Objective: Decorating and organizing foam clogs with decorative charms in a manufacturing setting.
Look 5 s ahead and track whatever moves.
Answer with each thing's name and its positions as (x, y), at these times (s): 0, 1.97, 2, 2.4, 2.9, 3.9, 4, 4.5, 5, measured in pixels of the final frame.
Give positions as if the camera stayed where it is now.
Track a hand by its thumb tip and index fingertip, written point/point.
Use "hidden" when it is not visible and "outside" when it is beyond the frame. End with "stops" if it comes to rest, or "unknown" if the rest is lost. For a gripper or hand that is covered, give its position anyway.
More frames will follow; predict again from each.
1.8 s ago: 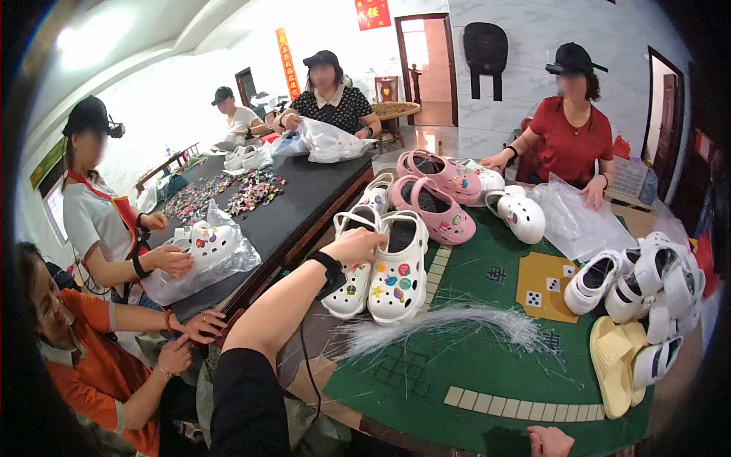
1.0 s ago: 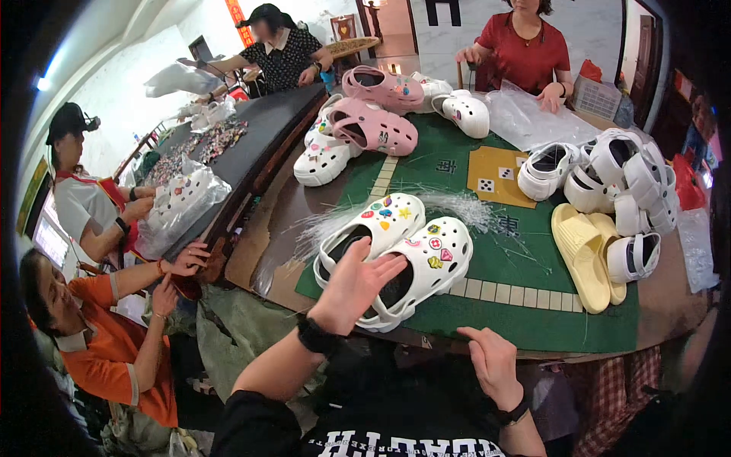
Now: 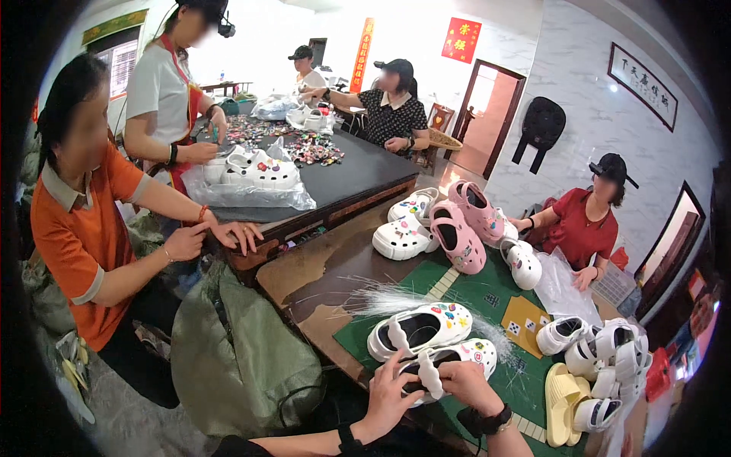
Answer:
thin clear plastic tie: (431, 369) (410, 348) (411, 348) (409, 349) (410, 351) (450, 373) (457, 381) (449, 359) (430, 373)
left hand: (422, 392)/(419, 380) (402, 356)/(409, 355) (401, 356)/(409, 355) (403, 356)/(406, 360) (403, 357)/(407, 361) (405, 329)/(407, 331) (405, 326)/(408, 327) (412, 335)/(415, 336) (409, 356)/(412, 355)
right hand: (437, 384)/(436, 380) (418, 344)/(418, 342) (418, 344)/(417, 341) (417, 348)/(412, 346) (420, 351)/(417, 349) (492, 408)/(488, 399) (509, 412)/(501, 407) (503, 375)/(493, 368) (449, 384)/(448, 379)

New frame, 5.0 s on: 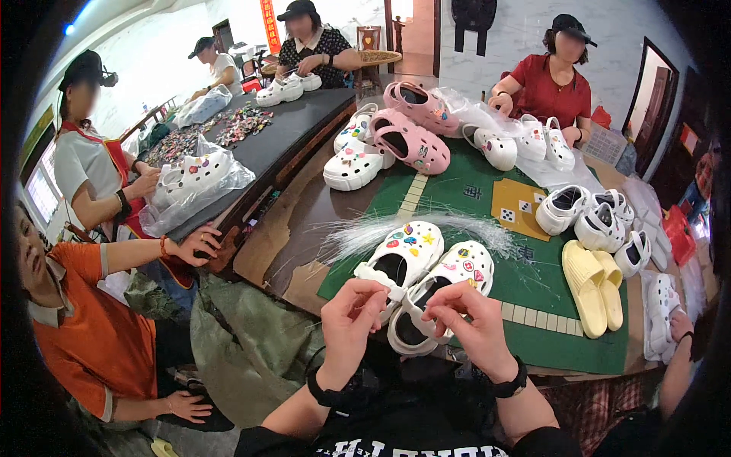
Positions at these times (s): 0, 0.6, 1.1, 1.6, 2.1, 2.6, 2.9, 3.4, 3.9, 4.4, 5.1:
white clog with star and colorful charms: (400, 258) (400, 258) (400, 258) (400, 258) (400, 258) (400, 258) (400, 258) (400, 258) (400, 258) (380, 262) (570, 199)
white clog with diamond and heart charms: (449, 288) (449, 288) (449, 288) (449, 288) (449, 288) (449, 288) (449, 288) (449, 288) (449, 288) (443, 283) (598, 236)
thin clear plastic tie: (409, 305) (393, 309) (382, 313) (381, 311) (384, 310) (394, 313) (395, 314) (397, 317) (377, 319) hidden hidden
left hand: (378, 293)/(383, 291) (333, 286)/(335, 283) (368, 309)/(374, 308) (367, 307)/(374, 305) (376, 312)/(380, 310) (385, 315)/(387, 312) (383, 315)/(387, 312) (388, 322)/(389, 314) (367, 321)/(368, 309) (307, 321)/(313, 316) (333, 256)/(339, 254)
right hand: (435, 311)/(432, 305) (446, 317)/(447, 311) (390, 317)/(394, 306) (391, 312)/(395, 303) (391, 317)/(395, 308) (394, 320)/(404, 314) (402, 324)/(407, 318) (404, 322)/(405, 321) (385, 321)/(388, 312) (383, 314)/(372, 270) (631, 213)/(628, 207)

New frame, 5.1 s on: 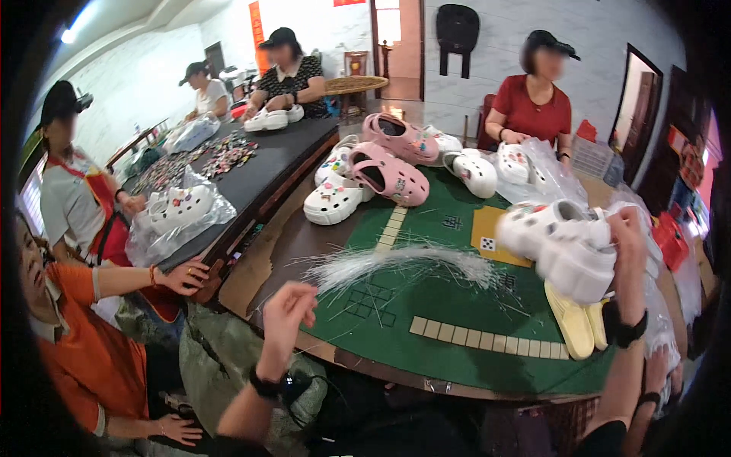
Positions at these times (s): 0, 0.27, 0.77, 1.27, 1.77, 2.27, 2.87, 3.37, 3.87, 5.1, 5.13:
white clog with star and colorful charms: (543, 228) (609, 224) stops
white clog with diamond and heart charms: (574, 260) (622, 262) (619, 276) stops
pink clog with charms: (401, 138) (401, 138) (401, 138) (395, 141) (381, 312) (384, 329) (387, 334) (381, 304) (382, 311) stops
pink clog with charms: (388, 174) (388, 174) (388, 174) (412, 172) (439, 342) (447, 354) (439, 354) (433, 328) (433, 328) (434, 321) (435, 320)
thin clear plastic tie: hidden hidden hidden hidden hidden hidden (305, 290) (407, 260) (426, 351) stops
left hand: (304, 296)/(310, 294) (330, 196)/(329, 192) (379, 158)/(381, 152) (401, 150)/(392, 150) (412, 346)/(418, 319) (426, 341)/(422, 320) (421, 334)/(424, 309) (395, 322)/(395, 305) (379, 343)/(395, 338) (418, 368)/(427, 350) (419, 365)/(428, 350)
right hand: (608, 235)/(605, 229) (629, 239)/(624, 228) (623, 302)/(629, 270) (633, 289)/(643, 265) (493, 309)/(489, 298) (359, 304)/(358, 302) (322, 299)/(322, 296) (420, 255)/(426, 247) (462, 355)/(466, 349) (448, 345)/(441, 341) (446, 346)/(438, 342)

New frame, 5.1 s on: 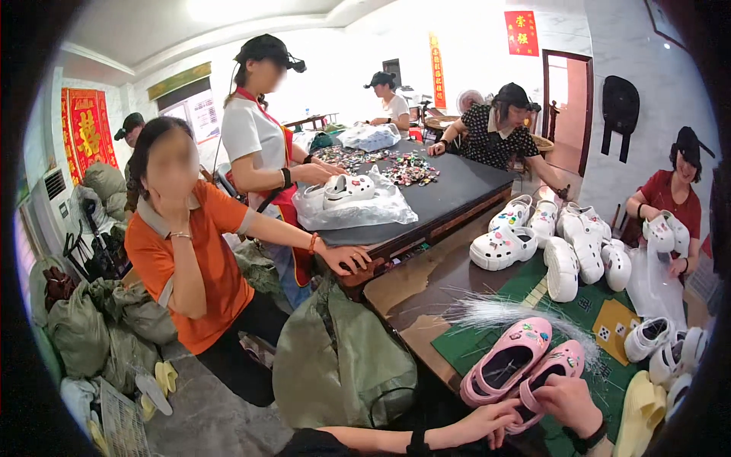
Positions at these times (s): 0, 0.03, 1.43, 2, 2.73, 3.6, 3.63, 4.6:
pink clog with charms: (507, 360) (507, 360) (520, 356) (516, 357) (519, 358) (653, 338) (664, 334) hidden
pink clog with charms: (548, 380) (549, 380) (546, 390) (546, 390) (546, 390) (646, 403) (656, 398) hidden
thin clear plastic tie: (525, 401) (526, 402) (503, 378) (531, 376) hidden hidden hidden hidden
left hand: (516, 414)/(527, 403) (517, 412)/(528, 404) (497, 384)/(502, 386) (496, 388)/(503, 385) (467, 386)/(474, 382) (451, 365)/(457, 365) (453, 364)/(460, 364) (504, 253)/(513, 232)
right hand: (547, 405)/(544, 399) (545, 405)/(541, 399) (512, 378)/(507, 376) (565, 357)/(565, 359) (671, 389)/(674, 372) (675, 355)/(681, 351) (684, 351)/(690, 346) unknown

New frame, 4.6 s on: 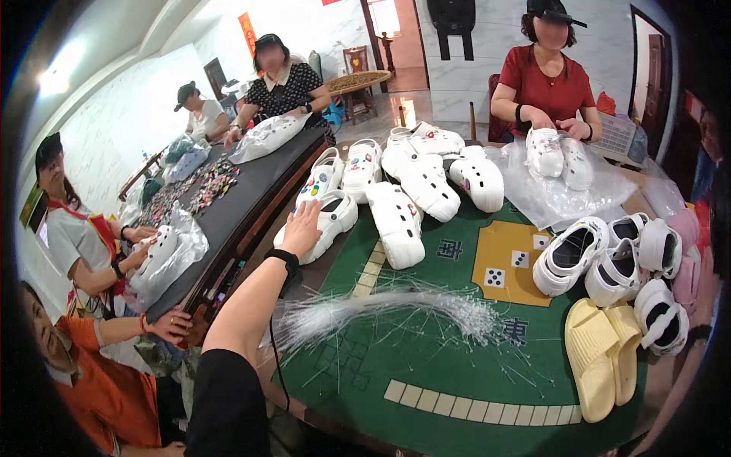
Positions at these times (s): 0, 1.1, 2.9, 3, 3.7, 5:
white clog with pink and brown charms: (321, 226) (350, 425) (354, 387) stops
white clog with green and blue charms: (320, 181) (320, 181) (320, 181) (320, 181) (451, 364) (428, 384)
thin clear plastic tie: hidden hidden (394, 453) (394, 453) (386, 436) (404, 428)
left hand: (319, 235)/(319, 205) (347, 433)/(353, 420) outside/(342, 455) outside (363, 451)/(383, 432) (401, 449)/(409, 438)

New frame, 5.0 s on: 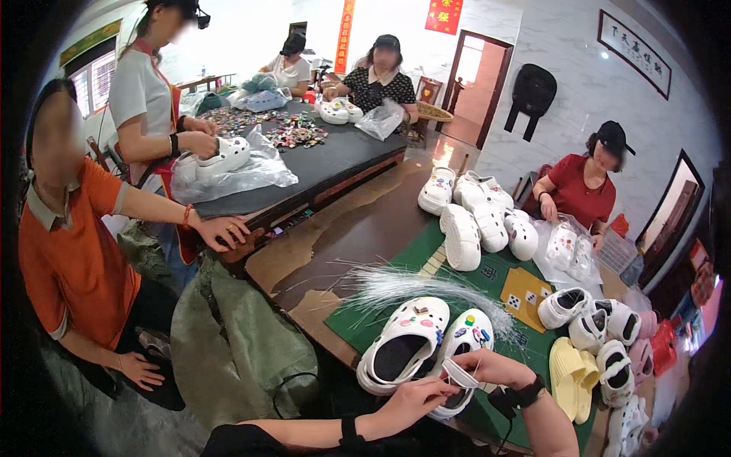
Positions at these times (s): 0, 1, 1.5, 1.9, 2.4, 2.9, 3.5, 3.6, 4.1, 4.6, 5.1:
white clog with pink and brown charms: (403, 344) (407, 349) (407, 347) (411, 350) (417, 342) (421, 349) stops
thin clear plastic tie: (450, 383) (397, 427) (398, 418) (410, 407) (412, 392) (413, 375) (447, 402) (451, 411) (437, 411) hidden hidden
left hand: (445, 401)/(454, 391) (371, 398)/(375, 397) (377, 395)/(382, 395) (399, 382)/(407, 379) (395, 374)/(400, 380) (380, 381)/(387, 366) (376, 364)/(388, 355) (407, 393)/(419, 389) (413, 410)/(424, 409) (369, 383)/(378, 380) (358, 381)/(366, 378)
right hand: (457, 386)/(445, 377) (404, 379)/(399, 380) (406, 361)/(398, 365) (443, 367)/(434, 361) (409, 371)/(411, 363) (448, 378)/(451, 372) (481, 425)/(484, 417) (476, 424)/(481, 412) (457, 420)/(455, 409) (627, 416)/(632, 405) (415, 382)/(428, 374)

